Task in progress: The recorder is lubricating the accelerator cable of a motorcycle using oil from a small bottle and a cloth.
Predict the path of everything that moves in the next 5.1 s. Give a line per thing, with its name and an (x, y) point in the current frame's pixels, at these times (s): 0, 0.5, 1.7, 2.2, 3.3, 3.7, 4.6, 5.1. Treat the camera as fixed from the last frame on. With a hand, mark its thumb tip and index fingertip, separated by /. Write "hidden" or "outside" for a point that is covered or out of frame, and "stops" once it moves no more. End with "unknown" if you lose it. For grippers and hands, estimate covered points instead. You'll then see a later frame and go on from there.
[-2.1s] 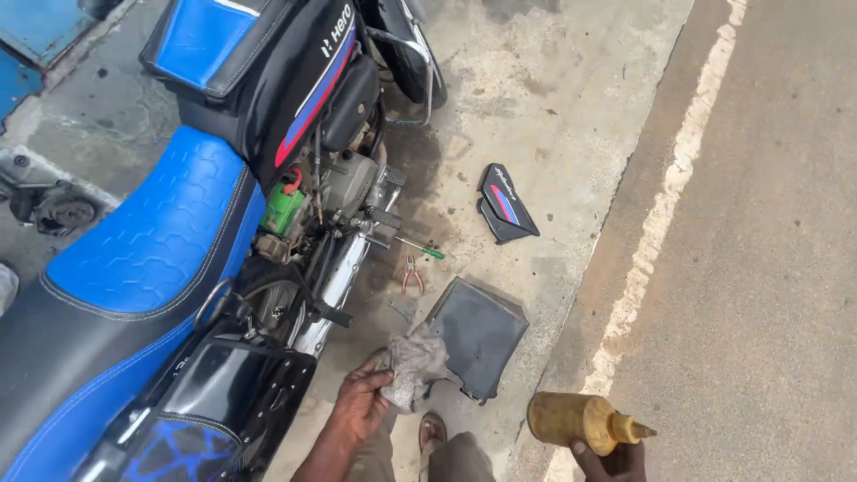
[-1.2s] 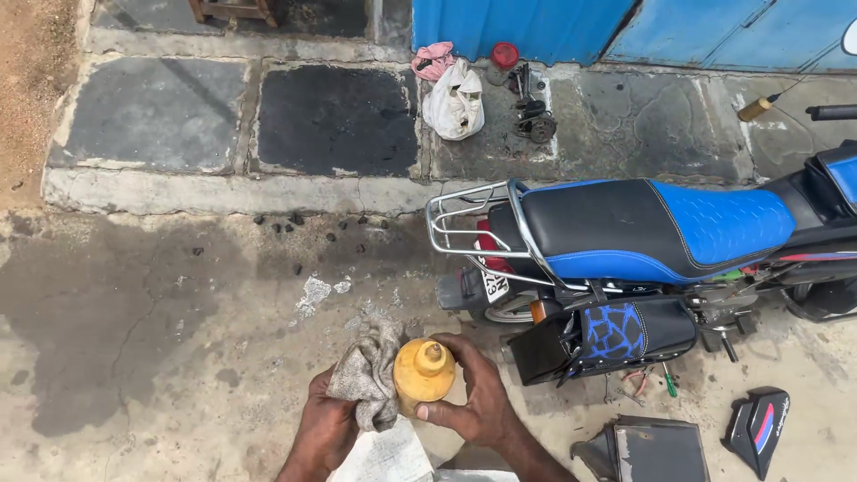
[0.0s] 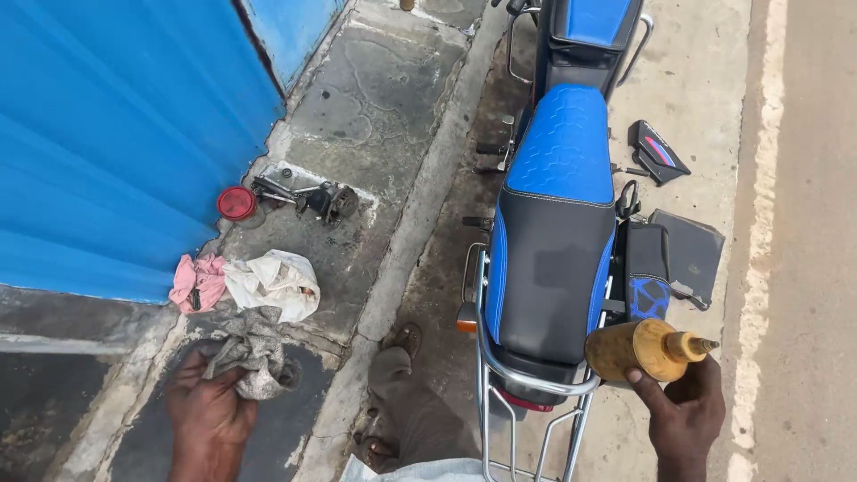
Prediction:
yellow oil squeeze bottle: (640, 351) (638, 295) (598, 50) outside (605, 1) outside outside outside
dirty grey cloth: (252, 353) (327, 221) outside outside (496, 14) (491, 5) outside outside
black control cable with metal end: hidden hidden (512, 94) (512, 94) (492, 72) (488, 62) (499, 42) (503, 27)
left hand: (240, 368)/(226, 358) (307, 196)/(324, 192) outside outside (507, 8)/(502, 10) outside/(497, 4) outside outside/(493, 5)
right hand: (633, 370)/(673, 339) (633, 292)/(679, 278) (590, 14)/(632, 14) outside outside outside outside outside/(489, 1)

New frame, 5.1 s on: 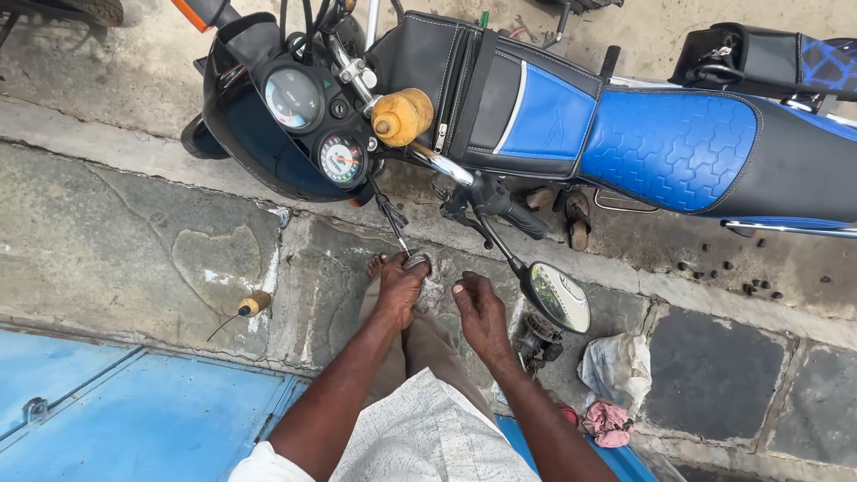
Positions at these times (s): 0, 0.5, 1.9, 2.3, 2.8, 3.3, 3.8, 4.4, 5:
dirty grey cloth: (416, 262) (447, 298) (412, 290) (423, 265) (417, 252) (409, 238) (401, 223) (392, 200) (375, 194)
black control cable with metal end: (396, 225) (411, 217) (411, 217) (414, 218) (404, 213) (392, 199) (411, 223) (409, 206) (395, 191)
left hand: (427, 266)/(426, 257) (449, 299)/(454, 293) (410, 281)/(415, 282) (419, 273)/(423, 243) (406, 254)/(416, 227) (406, 246)/(410, 226) (392, 227)/(405, 209) (383, 209)/(389, 186) (377, 192)/(372, 167)
right hand: (456, 286)/(465, 273) (455, 313)/(468, 287) (398, 297)/(419, 288) (424, 259)/(420, 271) (426, 258)/(433, 257) (427, 260)/(431, 251) (408, 245)/(417, 240) (411, 208)/(418, 203) (395, 161)/(392, 93)

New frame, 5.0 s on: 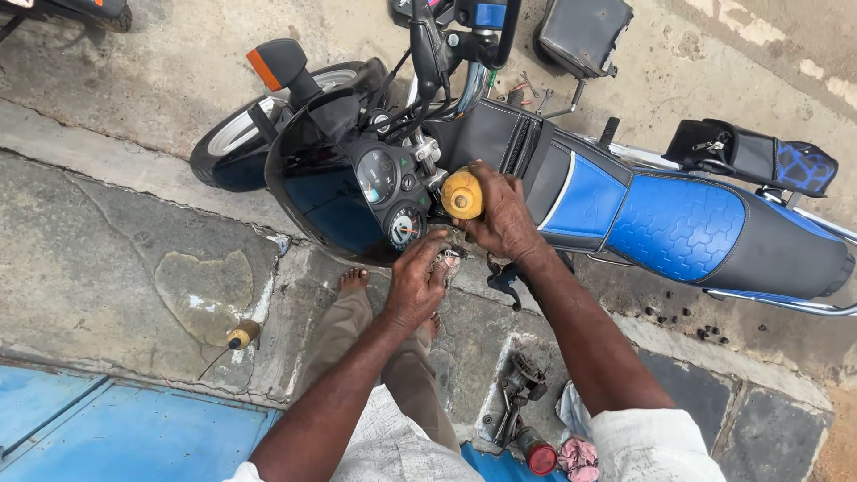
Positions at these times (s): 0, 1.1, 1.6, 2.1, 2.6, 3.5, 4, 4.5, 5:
yellow oil squeeze bottle: (463, 194) (493, 274) stops
right hand: (460, 229)/(470, 170) (502, 306)/(507, 244) (506, 306)/(507, 244) (511, 306)/(503, 244) (514, 308)/(504, 245) (519, 309)/(507, 246) stops

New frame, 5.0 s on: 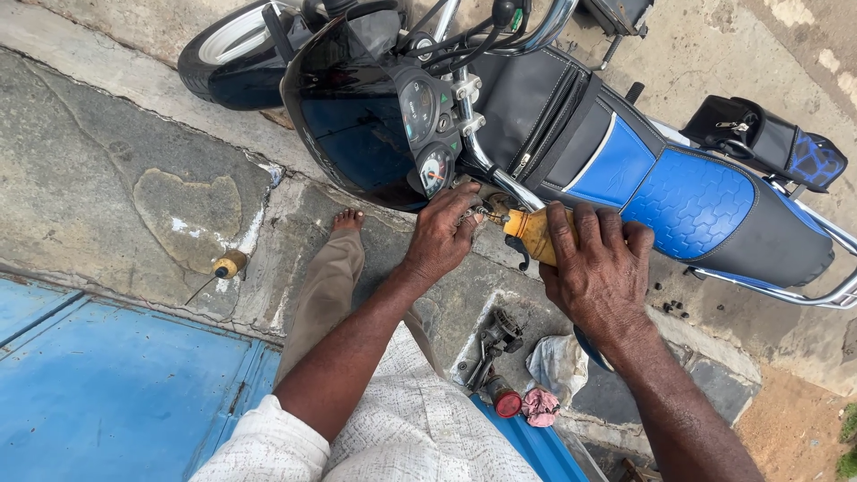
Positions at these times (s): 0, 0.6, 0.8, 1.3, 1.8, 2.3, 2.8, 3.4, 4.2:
yellow oil squeeze bottle: (536, 233) (537, 233) (538, 232) (538, 233) (537, 234) (537, 234) (570, 166) (493, 136) (493, 136)
right hand: (551, 271)/(554, 206) (551, 270)/(555, 205) (552, 268)/(554, 205) (552, 270)/(554, 205) (553, 271)/(555, 205) (553, 270)/(555, 204) (538, 196)/(586, 144) (523, 191)/(551, 147) (497, 242)/(509, 243)

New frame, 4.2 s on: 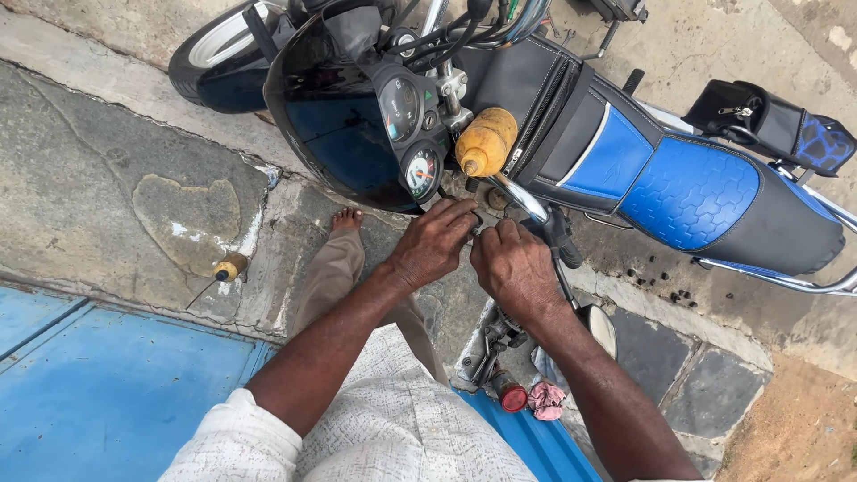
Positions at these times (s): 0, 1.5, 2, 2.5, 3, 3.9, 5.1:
dirty grey cloth: hidden hidden hidden (454, 272) (451, 280) (457, 279) (451, 292)
black control cable with metal end: (474, 232) (476, 229) (474, 235) (463, 267) (458, 281) (461, 271) (448, 278)
left hand: (459, 235)/(471, 218) (457, 238)/(473, 220) (465, 241)/(470, 225) (455, 266)/(459, 256) (452, 275)/(451, 269) (460, 268)/(452, 266) (446, 282)/(444, 275)
right hand: (482, 249)/(494, 250) (494, 254)/(500, 244) (480, 249)/(490, 238) (474, 275)/(480, 268) (473, 297)/(474, 292) (476, 278)/(483, 275) (477, 214)/(508, 181)

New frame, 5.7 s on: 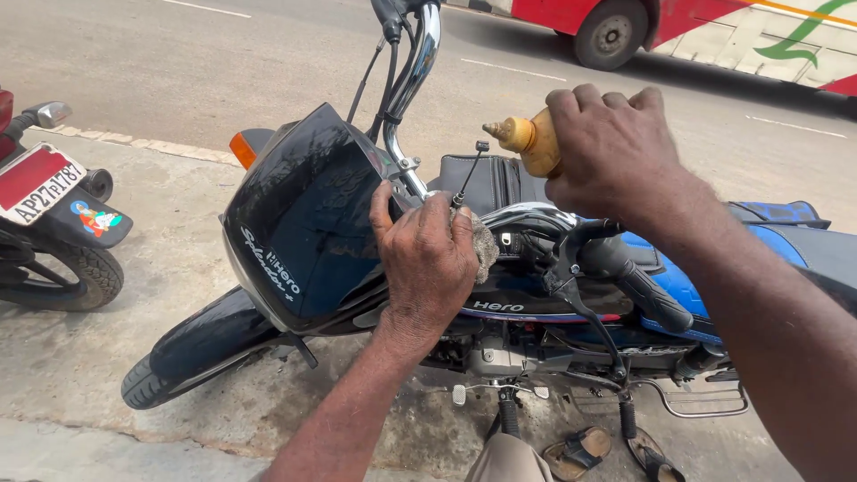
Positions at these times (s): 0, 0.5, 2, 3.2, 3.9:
yellow oil squeeze bottle: (538, 142) (543, 151) (542, 139) (450, 170) (448, 191)
dirty grey cloth: (483, 249) (485, 247) (488, 251) (463, 271) (467, 262)
black control cable with metal end: (458, 199) (459, 202) (462, 204) (447, 218) (451, 218)
left hand: (463, 214)/(452, 202) (463, 214)/(451, 200) (464, 218)/(455, 206) (451, 231)/(446, 224) (455, 229)/(446, 219)
right hand: (547, 185)/(555, 111) (581, 183)/(539, 107) (588, 162)/(536, 92) (452, 220)/(478, 132) (492, 163)/(477, 131)

